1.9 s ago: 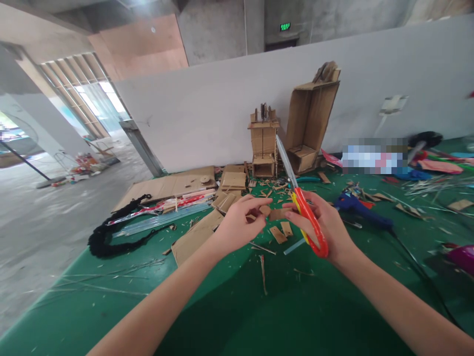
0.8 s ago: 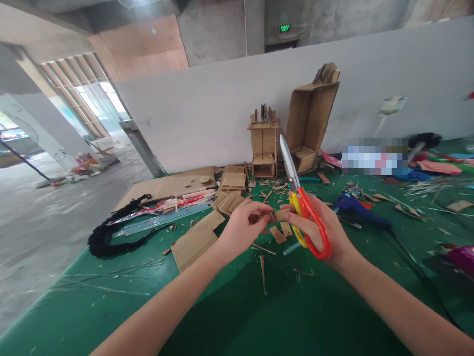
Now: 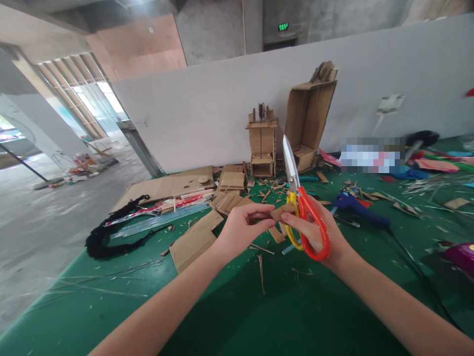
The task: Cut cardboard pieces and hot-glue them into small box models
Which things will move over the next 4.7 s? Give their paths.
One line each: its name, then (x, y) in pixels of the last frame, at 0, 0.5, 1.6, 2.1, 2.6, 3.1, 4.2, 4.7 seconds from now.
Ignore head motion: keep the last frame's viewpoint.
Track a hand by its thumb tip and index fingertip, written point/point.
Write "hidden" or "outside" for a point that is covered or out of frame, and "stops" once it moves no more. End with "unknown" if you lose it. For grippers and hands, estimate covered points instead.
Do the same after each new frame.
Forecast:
red and yellow scissors: (299, 197) (295, 199) (289, 206) (282, 215) (281, 219) (280, 218) (283, 219) (285, 219)
small cardboard piece: (282, 212) (280, 217) (251, 185) (246, 178) (246, 178) (247, 179) (251, 179) (251, 179)
left hand: (277, 224)/(276, 209) (273, 225)/(274, 217) (251, 193)/(253, 194) (243, 185)/(243, 189) (242, 185)/(245, 189) (241, 186)/(245, 189) (246, 185)/(246, 193) (245, 184)/(243, 195)
right hand: (281, 213)/(285, 202) (280, 216)/(286, 207) (284, 223)/(281, 202) (281, 235)/(272, 204) (278, 234)/(271, 204) (277, 234)/(269, 207) (283, 237)/(280, 240) (292, 234)/(274, 236)

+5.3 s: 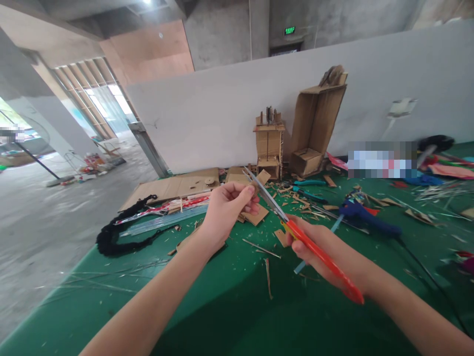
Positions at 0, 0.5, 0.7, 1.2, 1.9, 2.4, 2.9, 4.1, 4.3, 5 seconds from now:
right hand: (289, 243)/(284, 242) (302, 245)/(281, 236) (297, 253)/(281, 237) (296, 246)/(281, 242) (292, 244)/(278, 230) (291, 252)/(277, 212) (293, 251)/(277, 214) (288, 252)/(279, 228) (290, 251)/(280, 228) (286, 241)/(279, 225)

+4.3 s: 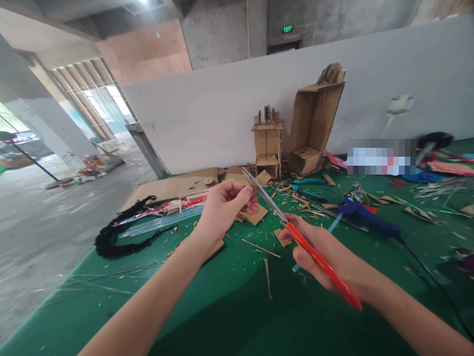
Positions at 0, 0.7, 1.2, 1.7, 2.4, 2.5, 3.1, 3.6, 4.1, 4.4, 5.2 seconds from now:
red and yellow scissors: (290, 227) (292, 229) (290, 230) (288, 228) (298, 217) (300, 214) (308, 208) (313, 212) (310, 211) (304, 212) (286, 228)
small cardboard piece: (261, 180) (263, 182) (261, 183) (261, 193) (258, 188) (263, 194) (288, 227) (288, 230) (287, 226) (271, 202) (250, 192)
left hand: (254, 188)/(250, 196) (256, 188)/(252, 198) (255, 189)/(251, 199) (261, 192)/(257, 202) (257, 184)/(257, 190) (264, 192)/(264, 197) (288, 221)/(289, 229) (291, 236)/(301, 224) (294, 229)/(292, 228) (270, 201)/(270, 207) (249, 187)/(250, 189)
right hand: (288, 251)/(278, 227) (284, 241)/(278, 224) (282, 241)/(277, 222) (283, 244)/(278, 228) (288, 231)/(283, 225) (288, 226)/(284, 216) (289, 225)/(291, 203) (291, 225)/(287, 204) (288, 228)/(288, 204) (289, 230)/(292, 205) (276, 240)/(275, 215)

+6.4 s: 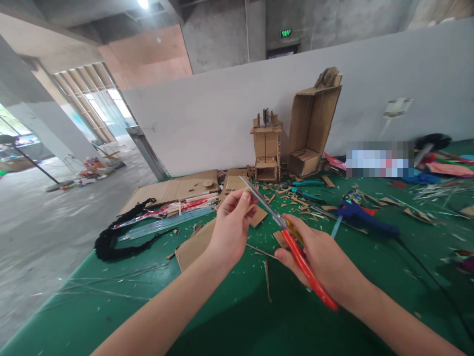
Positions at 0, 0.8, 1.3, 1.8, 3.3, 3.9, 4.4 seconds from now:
red and yellow scissors: (287, 232) (291, 228) (296, 221) (297, 214) (296, 207) stops
left hand: (251, 194)/(251, 196) (257, 198)/(256, 202) (255, 196)/(252, 195) (260, 235)/(262, 234) (266, 294)/(266, 285) (268, 194)/(269, 193) (274, 226)/(274, 228)
right hand: (276, 247)/(278, 219) (279, 236)/(286, 238) (285, 232)/(281, 222) (290, 221)/(296, 211) (290, 241)/(282, 246) (308, 212)/(303, 213) (352, 212)/(352, 203)

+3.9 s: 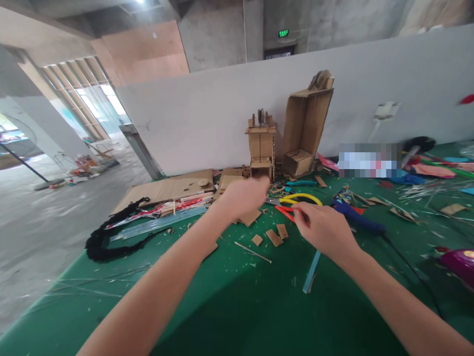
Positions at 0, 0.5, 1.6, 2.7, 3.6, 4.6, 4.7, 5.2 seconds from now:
blue hot glue gun: (348, 212) (340, 206) (369, 192) (356, 193) hidden (359, 193) (352, 193) (312, 218)
small cardboard piece: hidden hidden (246, 230) (246, 230) (248, 235) (249, 232) (250, 230) (240, 222)
left hand: (260, 194)/(262, 194) (265, 226)/(266, 227) (254, 235)/(251, 225) (252, 234)/(251, 223) (255, 239)/(254, 227) (257, 239)/(256, 226) (256, 237)/(254, 225) (243, 227)/(240, 217)
right hand: (299, 212)/(294, 213) (341, 212)/(342, 203) (350, 191)/(346, 198) (333, 193)/(338, 198) unknown

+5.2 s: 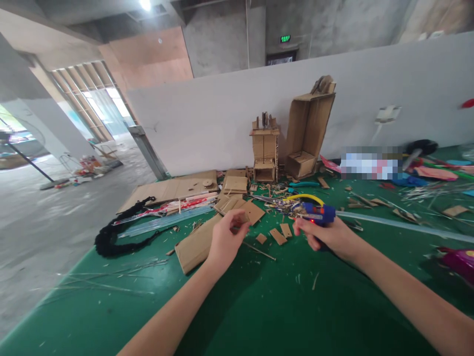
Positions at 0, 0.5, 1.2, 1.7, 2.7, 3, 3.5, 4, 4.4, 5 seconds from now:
blue hot glue gun: (316, 214) (306, 225) (304, 226) (310, 231) (311, 232) (311, 233) (310, 233) (311, 234) (312, 235) (318, 236)
small cardboard piece: (245, 219) (246, 216) (252, 221) (257, 225) (259, 225) (260, 225) (260, 225) (259, 225) (258, 224) (253, 221)
left hand: (248, 223)/(246, 214) (249, 221)/(247, 211) (255, 223)/(251, 216) (258, 229)/(257, 223) (260, 227)/(253, 226) (263, 229)/(255, 228) (263, 228)/(255, 229) (261, 227)/(255, 229) (259, 227)/(252, 228) (256, 223)/(248, 223)
right hand: (294, 221)/(299, 235) (284, 235)/(292, 244) (282, 236)/(290, 246) (282, 238)/(292, 248) (282, 238)/(290, 249) (284, 239)/(290, 249) (282, 238)/(292, 252) (281, 239)/(294, 251) (281, 240)/(288, 248) (285, 240)/(290, 244)

